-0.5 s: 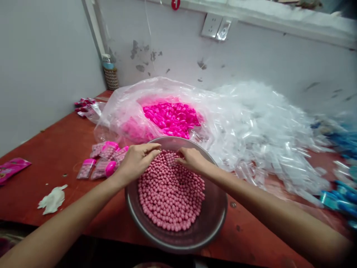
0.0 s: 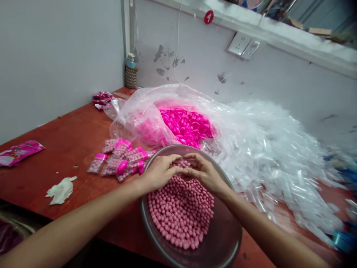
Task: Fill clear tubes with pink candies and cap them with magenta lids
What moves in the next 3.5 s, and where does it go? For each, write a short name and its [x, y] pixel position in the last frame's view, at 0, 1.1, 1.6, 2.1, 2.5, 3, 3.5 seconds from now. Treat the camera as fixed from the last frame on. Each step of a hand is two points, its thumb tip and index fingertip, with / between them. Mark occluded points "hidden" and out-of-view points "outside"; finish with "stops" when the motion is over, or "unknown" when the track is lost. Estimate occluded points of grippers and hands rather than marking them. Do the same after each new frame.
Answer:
clear tube of pink candies: [181, 165] [183, 165] [181, 166] [182, 164] [182, 164] [191, 172] [185, 178]
magenta lid: hidden hidden hidden hidden [188, 158] [200, 169] [193, 177]
left hand: [181, 166]/[186, 159] [186, 163]/[187, 158] [186, 163]/[186, 162] [187, 162]/[186, 161] [187, 162]/[188, 158] [194, 173]/[200, 171] [189, 178]/[196, 175]
right hand: [186, 169]/[185, 159] [196, 139]/[199, 141] [195, 139]/[196, 140] [205, 139]/[205, 140] [194, 166]/[188, 161] [205, 174]/[200, 161] [197, 184]/[189, 175]

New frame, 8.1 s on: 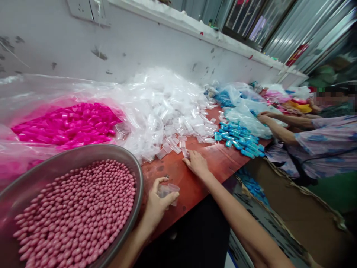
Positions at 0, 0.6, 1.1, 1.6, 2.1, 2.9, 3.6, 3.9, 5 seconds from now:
bunch of clear tubes: [168, 192] [171, 197] [175, 208] [180, 227] [186, 200] hidden hidden [59, 204] hidden
left hand: [177, 194]/[169, 181] [178, 203]/[172, 178] [183, 223]/[168, 175] [164, 204]/[164, 178] [157, 242]/[165, 198] [47, 267]/[77, 203] [57, 205]/[62, 188] [54, 212]/[60, 183] [123, 194]/[127, 189]
right hand: [186, 157]/[188, 152] [179, 187]/[183, 194] [187, 224]/[174, 192] [178, 249]/[172, 203] [169, 222]/[168, 183] [109, 201]/[110, 199] [50, 218]/[51, 204] [74, 211]/[70, 180] [123, 181]/[125, 181]

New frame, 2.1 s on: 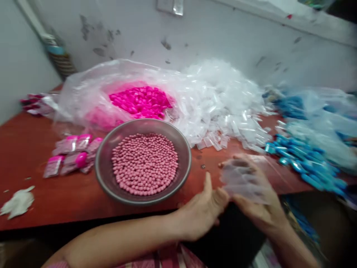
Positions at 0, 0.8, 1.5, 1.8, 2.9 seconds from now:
bunch of clear tubes: [243, 181] hidden hidden [131, 151] hidden
left hand: [221, 195]/[214, 176] [125, 183]/[137, 156] [133, 150]/[135, 141] [131, 154]/[134, 138] [168, 162]/[171, 160]
right hand: [220, 192]/[224, 163] [159, 163]/[158, 162] [126, 157]/[125, 149] [138, 159]/[136, 139] [171, 153]/[172, 153]

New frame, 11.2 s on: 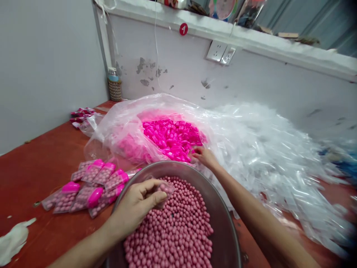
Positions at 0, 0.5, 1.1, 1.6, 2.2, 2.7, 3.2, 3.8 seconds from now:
clear tube of pink candies: [162, 191] [160, 202] [163, 211] [160, 205] [152, 195] [89, 173] hidden hidden
magenta lid: hidden [170, 194] [172, 205] [170, 190] [160, 181] [97, 164] hidden hidden
clear tube of pink candies: hidden hidden hidden hidden hidden [161, 190] [166, 198] [156, 192]
left hand: [167, 193]/[171, 185] [168, 207]/[176, 204] [167, 217]/[172, 221] [166, 202]/[170, 200] [160, 191]/[163, 182] [98, 161]/[97, 151] [166, 211]/[172, 199] [162, 190]/[164, 184]
right hand: [194, 154]/[193, 153] [177, 208]/[173, 200] [177, 217]/[171, 201] [172, 212]/[172, 184] [158, 212]/[167, 173] [166, 194]/[169, 190] [170, 208]/[172, 209] [186, 147]/[186, 146]

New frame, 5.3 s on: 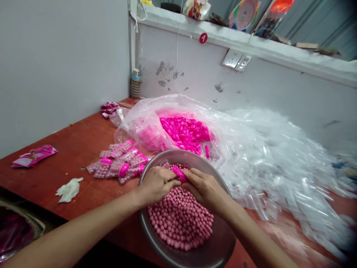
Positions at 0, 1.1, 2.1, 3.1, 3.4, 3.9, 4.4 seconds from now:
magenta lid: [180, 174] [177, 161] hidden hidden hidden hidden hidden
clear tube of pink candies: [165, 165] hidden [170, 167] [184, 180] [187, 182] [187, 174] [176, 168]
left hand: [182, 183]/[180, 188] [179, 167]/[179, 166] [163, 163]/[167, 155] [186, 182]/[188, 181] [186, 186]/[190, 187] [187, 180]/[192, 177] [173, 155]/[180, 164]
right hand: [185, 183]/[177, 169] [172, 178]/[180, 154] [174, 173]/[173, 173] [191, 182]/[186, 170] [192, 188]/[187, 183] [210, 146]/[209, 149] [204, 149]/[204, 149]

